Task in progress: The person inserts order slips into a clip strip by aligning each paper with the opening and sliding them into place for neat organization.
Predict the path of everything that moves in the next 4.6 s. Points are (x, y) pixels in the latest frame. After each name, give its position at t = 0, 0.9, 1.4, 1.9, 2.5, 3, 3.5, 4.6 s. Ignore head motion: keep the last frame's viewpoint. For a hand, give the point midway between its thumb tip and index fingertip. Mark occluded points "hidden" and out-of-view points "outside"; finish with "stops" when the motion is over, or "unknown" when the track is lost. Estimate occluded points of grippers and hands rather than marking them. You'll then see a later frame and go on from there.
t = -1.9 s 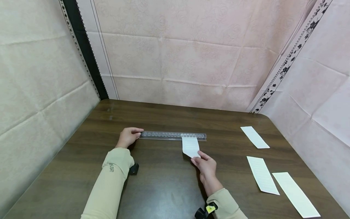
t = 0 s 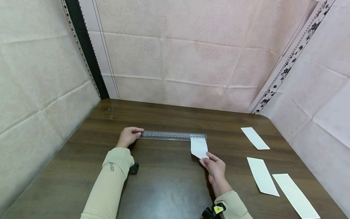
right hand: (202, 157) (209, 155) (216, 156) (223, 157) (229, 158) (235, 161) (241, 163) (264, 171)

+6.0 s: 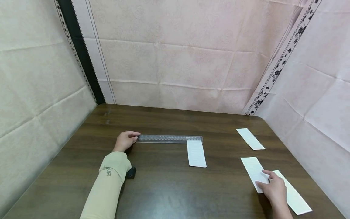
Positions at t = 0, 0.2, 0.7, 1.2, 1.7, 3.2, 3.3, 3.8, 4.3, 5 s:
white paper order slip: (256, 175) (257, 175) (256, 177) (251, 172) (246, 166) (229, 161) (228, 160) (220, 158) (214, 157) (208, 156)
long pale paper order slip: (290, 192) (289, 191) (286, 192) (284, 192) (282, 191) (270, 185) stops

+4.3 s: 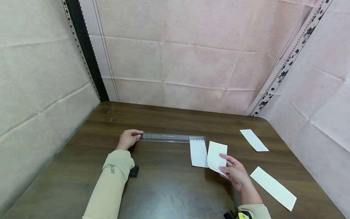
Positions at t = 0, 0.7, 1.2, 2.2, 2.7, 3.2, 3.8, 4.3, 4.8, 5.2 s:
white paper order slip: (217, 158) (211, 157) (207, 156) (198, 155) (195, 155) (191, 155) (187, 155) (184, 154) (181, 155) (179, 154)
right hand: (218, 161) (213, 160) (209, 159) (199, 158) (196, 158) (192, 158) (188, 157) (185, 157) (183, 157) (180, 157)

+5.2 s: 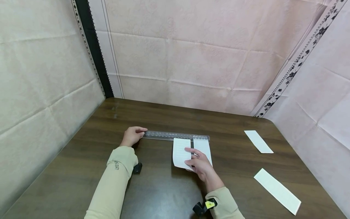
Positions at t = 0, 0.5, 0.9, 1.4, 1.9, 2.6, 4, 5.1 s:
white paper order slip: (182, 153) (178, 153) (175, 152) (173, 152) (171, 152) (165, 150) (153, 147) (152, 144)
right hand: (183, 156) (180, 155) (177, 155) (175, 154) (172, 153) (166, 152) (154, 150) (153, 145)

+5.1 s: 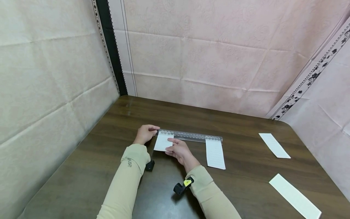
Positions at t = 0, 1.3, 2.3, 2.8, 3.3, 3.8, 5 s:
white paper order slip: (164, 142) (172, 143) (178, 144) (181, 144) (184, 144) (187, 145) (190, 145)
right hand: (165, 144) (173, 145) (179, 146) (182, 147) (185, 147) (188, 148) (192, 148)

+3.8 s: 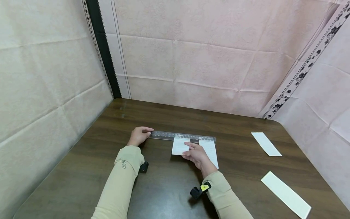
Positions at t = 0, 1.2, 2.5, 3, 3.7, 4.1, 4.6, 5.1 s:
white paper order slip: (181, 146) (184, 146) (189, 147) (190, 147) (191, 150) stops
right hand: (182, 148) (186, 148) (191, 149) (192, 149) (201, 149) (209, 149) (224, 151) (234, 154)

